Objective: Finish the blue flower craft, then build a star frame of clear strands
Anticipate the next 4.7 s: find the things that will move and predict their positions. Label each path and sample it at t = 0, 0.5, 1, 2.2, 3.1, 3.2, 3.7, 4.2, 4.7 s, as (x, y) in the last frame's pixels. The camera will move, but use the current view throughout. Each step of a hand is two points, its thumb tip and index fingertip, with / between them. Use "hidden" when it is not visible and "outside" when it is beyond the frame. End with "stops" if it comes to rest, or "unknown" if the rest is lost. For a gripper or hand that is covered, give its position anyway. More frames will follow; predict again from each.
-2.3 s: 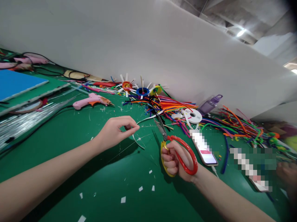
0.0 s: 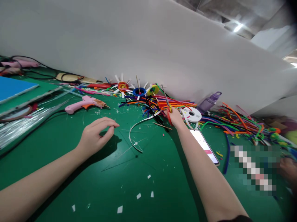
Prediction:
red and yellow scissors: (169, 110) (170, 109) (176, 107) (166, 116) (171, 134) (171, 137) (166, 146) (163, 134) (159, 138)
clear plastic strand: hidden hidden hidden (147, 119) (136, 100) (133, 107) (136, 126) (143, 106) (145, 106)
left hand: (113, 128)/(118, 128) (114, 129)/(119, 129) (114, 130)/(119, 130) (143, 131)/(142, 134) (111, 131)/(113, 132) (110, 133)/(112, 133) (113, 139)/(117, 136) (126, 107)/(127, 99) (126, 104)/(126, 102)
right hand: (165, 111)/(167, 112) (163, 107)/(165, 111) (169, 106)/(171, 109) (151, 120)/(159, 115) (160, 138)/(165, 133) (159, 143)/(163, 138) (157, 145)/(154, 152) (152, 129)/(151, 138) (147, 134)/(148, 138)

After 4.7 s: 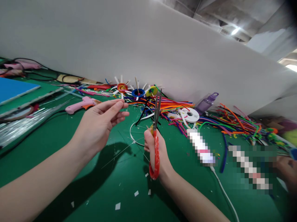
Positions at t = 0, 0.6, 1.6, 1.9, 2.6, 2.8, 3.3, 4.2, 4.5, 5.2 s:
red and yellow scissors: (155, 136) (156, 136) (156, 139) (167, 140) (167, 140) (166, 140) (170, 135) (169, 133) (172, 136) (172, 136)
clear plastic strand: (142, 105) (142, 107) (133, 113) (141, 125) (144, 126) (141, 122) (131, 122) (114, 113) (129, 117) (142, 107)
left hand: (124, 103)/(124, 101) (124, 103)/(123, 102) (113, 110)/(113, 111) (128, 123)/(126, 125) (134, 130)/(135, 130) (129, 125)/(130, 126) (122, 127)/(120, 126) (104, 124)/(105, 121) (117, 130)/(116, 122) (76, 97)/(77, 94)
right hand: (143, 131)/(145, 136) (145, 130)/(146, 135) (144, 135)/(149, 142) (156, 138)/(160, 146) (161, 147)/(168, 149) (162, 146)/(170, 149) (164, 137)/(173, 140) (170, 135)/(172, 129) (141, 134)/(136, 131) (152, 116)/(149, 114)

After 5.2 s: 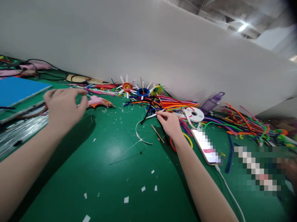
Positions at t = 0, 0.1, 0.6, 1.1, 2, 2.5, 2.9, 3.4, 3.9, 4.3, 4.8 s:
clear plastic strand: (148, 107) (142, 113) (129, 110) (125, 108) (122, 109) stops
left hand: (87, 96)/(87, 93) (84, 99)/(80, 96) (94, 108)/(85, 102) (95, 107)/(85, 103) (95, 106)/(89, 106) stops
right hand: (158, 115)/(155, 113) (154, 119)/(150, 117) (137, 117)/(136, 116) (131, 115)/(129, 113) (130, 115)/(128, 114) (130, 115)/(128, 114) (130, 115)/(127, 114) (130, 115)/(128, 114) stops

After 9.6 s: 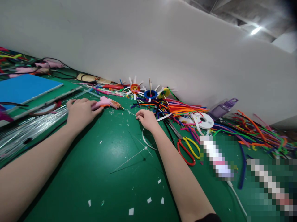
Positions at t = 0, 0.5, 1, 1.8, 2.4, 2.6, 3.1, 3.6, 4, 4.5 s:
clear plastic strand: (129, 112) (129, 112) (129, 112) (133, 106) (154, 137) (155, 149) (152, 151) stops
left hand: (103, 107)/(98, 106) (103, 108)/(98, 106) (103, 107)/(98, 106) (104, 109)/(98, 105) (96, 111)/(92, 105) (116, 136)/(115, 133) (136, 153)/(135, 152) (138, 153)/(137, 151) stops
right hand: (140, 117)/(135, 116) (139, 117)/(135, 116) (140, 116)/(136, 116) (144, 104)/(143, 103) (168, 144)/(166, 140) (170, 154)/(168, 148) (165, 160)/(160, 155) stops

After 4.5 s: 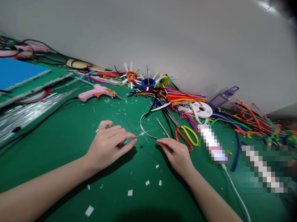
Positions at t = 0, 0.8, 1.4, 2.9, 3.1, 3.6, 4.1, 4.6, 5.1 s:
left hand: (134, 139)/(134, 139) (133, 139)/(135, 139) (133, 139)/(136, 140) (134, 139)/(135, 139) (133, 139)/(135, 140) (133, 139)/(135, 139) (133, 141)/(136, 139) (106, 113)/(108, 115) (89, 92)/(88, 95)
right hand: (162, 145)/(156, 142) (162, 145)/(155, 142) (162, 144)/(156, 141) (163, 142)/(159, 141) (163, 142)/(159, 141) (163, 142)/(159, 139) (163, 143)/(160, 138) (187, 130)/(184, 130) (174, 127)/(172, 126)

